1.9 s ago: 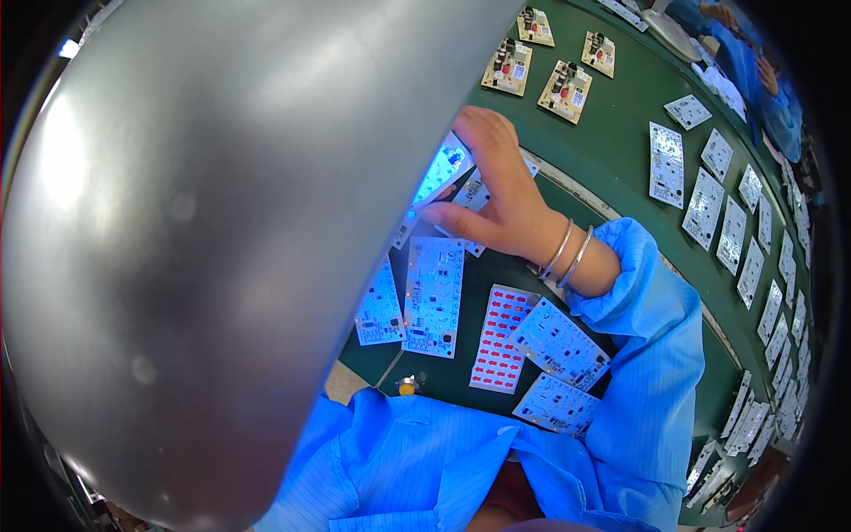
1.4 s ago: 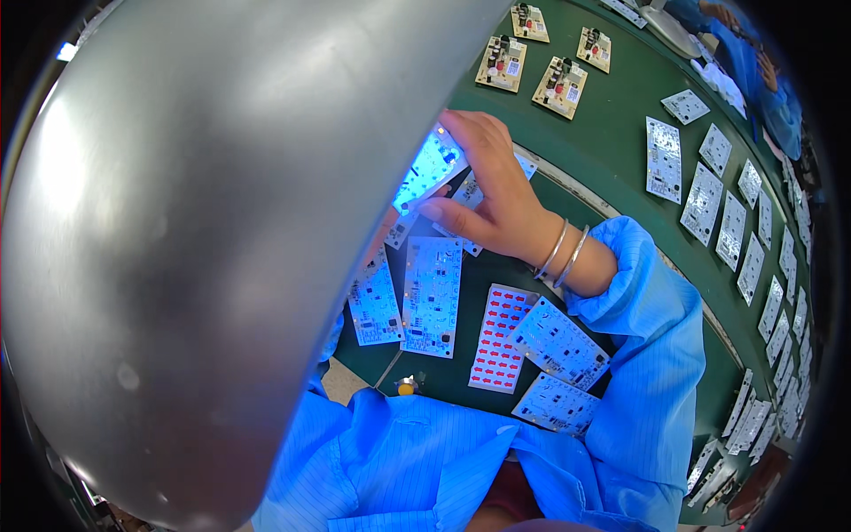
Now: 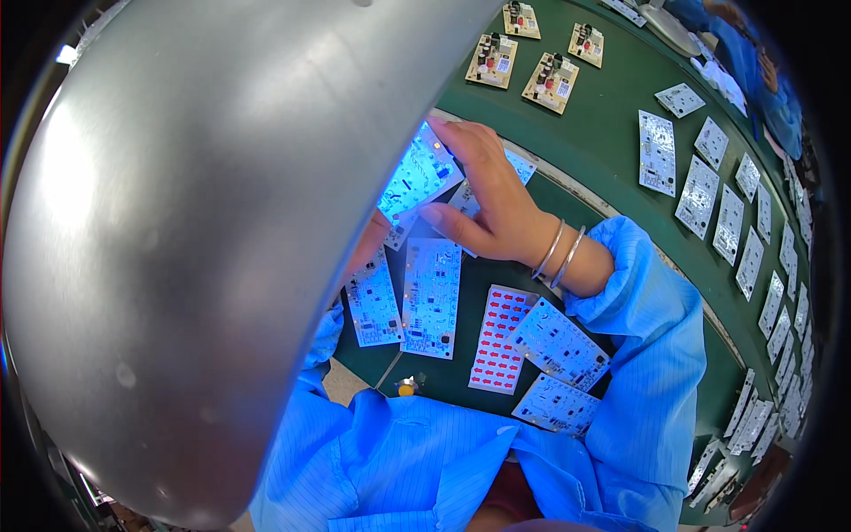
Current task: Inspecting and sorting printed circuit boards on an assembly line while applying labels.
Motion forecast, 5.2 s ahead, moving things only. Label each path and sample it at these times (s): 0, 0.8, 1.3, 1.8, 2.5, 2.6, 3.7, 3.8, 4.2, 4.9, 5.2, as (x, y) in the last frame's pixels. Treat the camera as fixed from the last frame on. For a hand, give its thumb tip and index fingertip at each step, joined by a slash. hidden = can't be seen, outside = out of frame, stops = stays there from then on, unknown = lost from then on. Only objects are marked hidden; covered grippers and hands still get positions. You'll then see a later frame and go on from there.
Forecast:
white circuit board with tan component side: (415, 173) (340, 175) (323, 183) (345, 175) (379, 170) (379, 170) (409, 189) (411, 192) (418, 201) (426, 206) (419, 199)
left hand: (349, 198)/(357, 116) (368, 218)/(293, 159) (357, 197)/(296, 153) (364, 197)/(303, 144) (329, 212)/(344, 134) (330, 213)/(344, 134) (343, 221)/(354, 136) (339, 227)/(353, 137) (342, 226)/(342, 143) (354, 245)/(365, 144) (364, 240)/(366, 149)
right hand: (427, 213)/(427, 126) (424, 158)/(389, 158) (415, 168)/(385, 176) (419, 159)/(396, 169) (445, 191)/(417, 164) (445, 191)/(416, 164) (450, 193)/(421, 175) (451, 196)/(422, 178) (458, 197)/(428, 184) (465, 209)/(435, 193) (470, 214)/(437, 193)

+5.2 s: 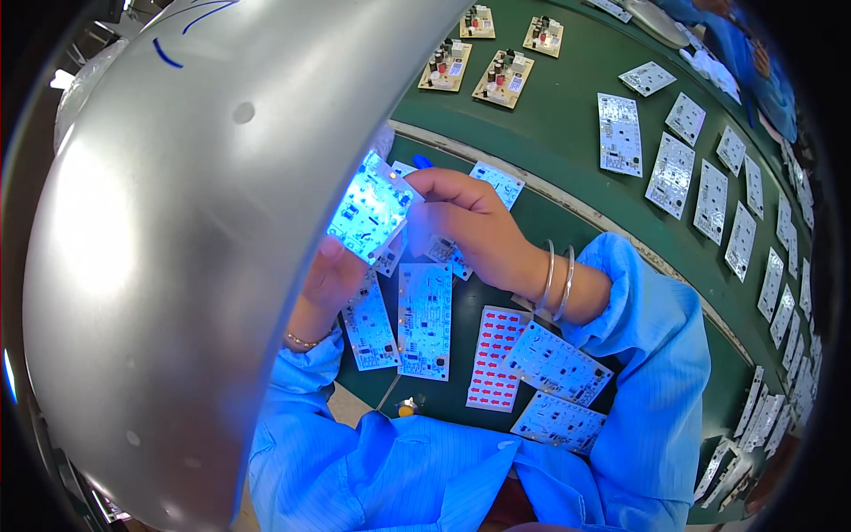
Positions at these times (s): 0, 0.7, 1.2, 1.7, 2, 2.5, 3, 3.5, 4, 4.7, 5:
white circuit board with tan component side: (371, 207) (389, 212) (407, 230) (407, 241) (425, 251) (418, 232) (379, 194) (384, 171) (433, 187) (537, 76) (533, 79)
left hand: (323, 246)/(326, 168) (332, 243)/(328, 169) (338, 266)/(345, 174) (348, 280)/(346, 198) (346, 293)/(372, 187) (350, 300)/(391, 197) (337, 266)/(356, 156) (382, 246)/(349, 147) (414, 239)/(385, 173) (396, 236)/(378, 161) (392, 246)/(385, 180)
right hand: (418, 217)/(388, 202) (424, 218)/(401, 207) (437, 230)/(427, 219) (441, 262)/(456, 254) (447, 267)/(465, 255) (453, 297)/(477, 275) (419, 281)/(445, 257) (456, 191)/(440, 170) (491, 140)/(455, 128) (526, 88)/(533, 76) (576, 133)/(595, 110)

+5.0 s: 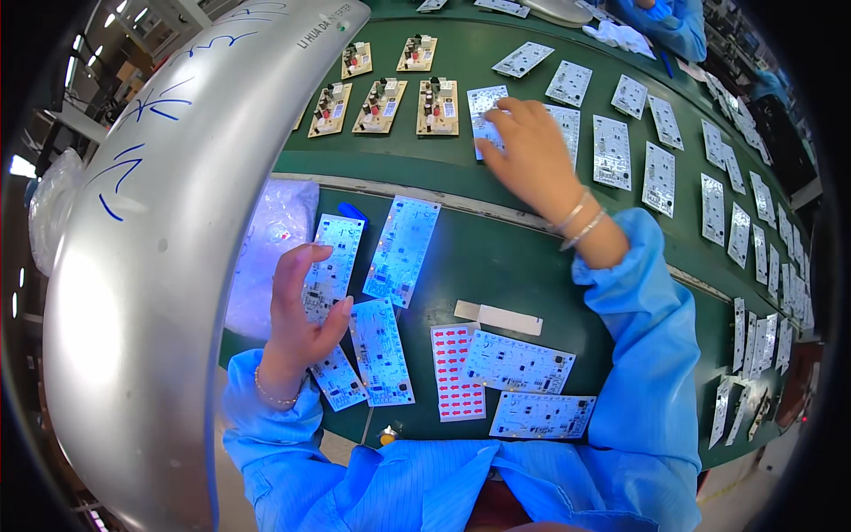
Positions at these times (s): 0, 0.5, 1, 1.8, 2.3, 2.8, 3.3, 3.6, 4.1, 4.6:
white circuit board: (488, 120) (492, 121) (389, 172) (319, 265) (333, 246) (340, 241) (324, 244) (322, 244) (323, 248) (300, 214)
white circuit board: hidden hidden hidden hidden hidden (689, 99) (689, 99) (696, 262) (704, 268) (430, 195)
left hand: (342, 301)/(317, 248) (350, 296)/(339, 253) (348, 286)/(288, 235) (342, 303)/(228, 261) (339, 291)/(237, 251) (332, 292)/(282, 238) (313, 293)/(279, 240) (313, 301)/(275, 239) (312, 308)/(277, 243) (287, 260)/(254, 227)
right hand: (482, 144)/(494, 116) (487, 153)/(510, 123) (460, 176)/(427, 135) (400, 246)/(377, 170) (398, 249)/(381, 166) (381, 264)/(363, 178) (673, 285)/(707, 259) (665, 291)/(710, 259) (685, 301)/(719, 274) (487, 225)/(473, 169)

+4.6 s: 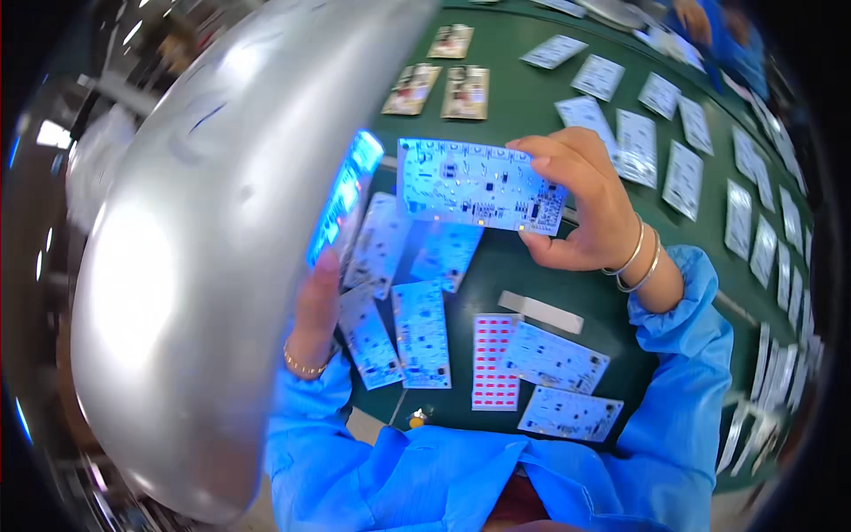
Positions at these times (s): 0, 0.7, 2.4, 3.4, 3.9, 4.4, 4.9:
white circuit board: (481, 186) (422, 197) (431, 213) (394, 182) (370, 182) (363, 174) (366, 182)
left hand: (325, 244)/(288, 207) (244, 263)/(268, 205) (280, 264)/(297, 207) (243, 256)/(249, 210) (245, 265)/(248, 213) unknown
right hand: (535, 221)/(534, 168) (471, 216)/(452, 158) (478, 242)/(463, 175) (410, 213)/(375, 115) (421, 212)/(391, 121) (413, 209)/(382, 115) (423, 216)/(390, 129)

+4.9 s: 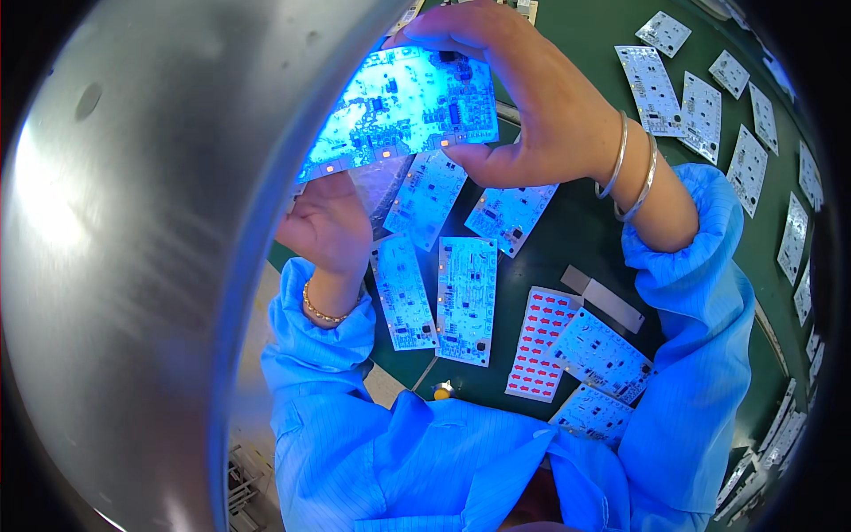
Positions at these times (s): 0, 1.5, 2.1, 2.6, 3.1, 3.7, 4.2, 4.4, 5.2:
white circuit board: (402, 109) (444, 101) (441, 99) (439, 108) (442, 110) (464, 103) (445, 108) (406, 112) (429, 121)
left hand: (248, 202)/(252, 136) (226, 210)/(234, 132) (225, 218)/(233, 135) unknown
right hand: (463, 144)/(421, 32) (490, 138)/(447, 22) (493, 140)/(446, 27) (503, 146)/(447, 29) (500, 143)/(451, 38) (507, 138)/(466, 45) (505, 139)/(446, 71) (486, 148)/(413, 98) (481, 154)/(424, 107)

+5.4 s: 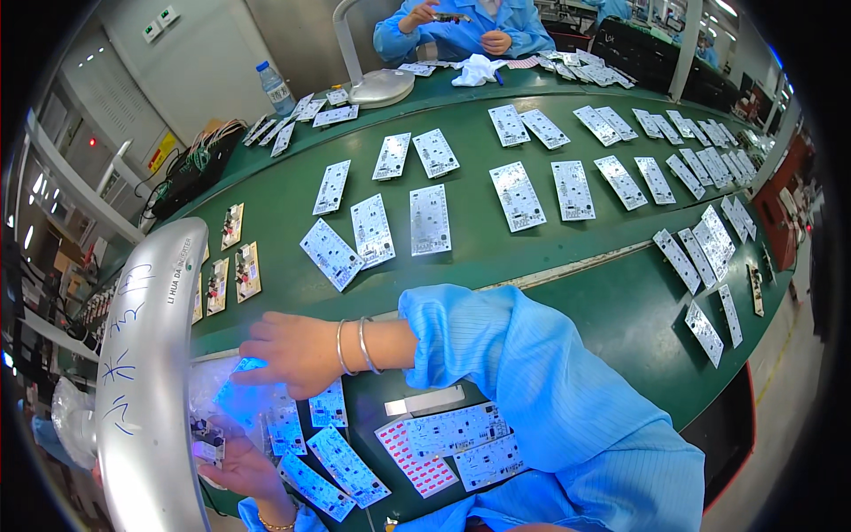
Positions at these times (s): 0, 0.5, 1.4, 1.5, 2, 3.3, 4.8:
white circuit board: (247, 388) (249, 387) (465, 168) (476, 160) (483, 154) (494, 137) (255, 366)
left hand: (198, 465)/(189, 420) (200, 465)/(193, 419) (201, 467)/(205, 419) (200, 465)/(211, 419) (205, 465)/(201, 417) (214, 454)/(207, 418) (205, 479)/(184, 427)
right hand: (291, 384)/(241, 381) (294, 384)/(245, 379) (481, 192)/(472, 156) (487, 185)/(481, 149) (498, 177)/(492, 142) (503, 165)/(516, 115) (283, 375)/(222, 336)

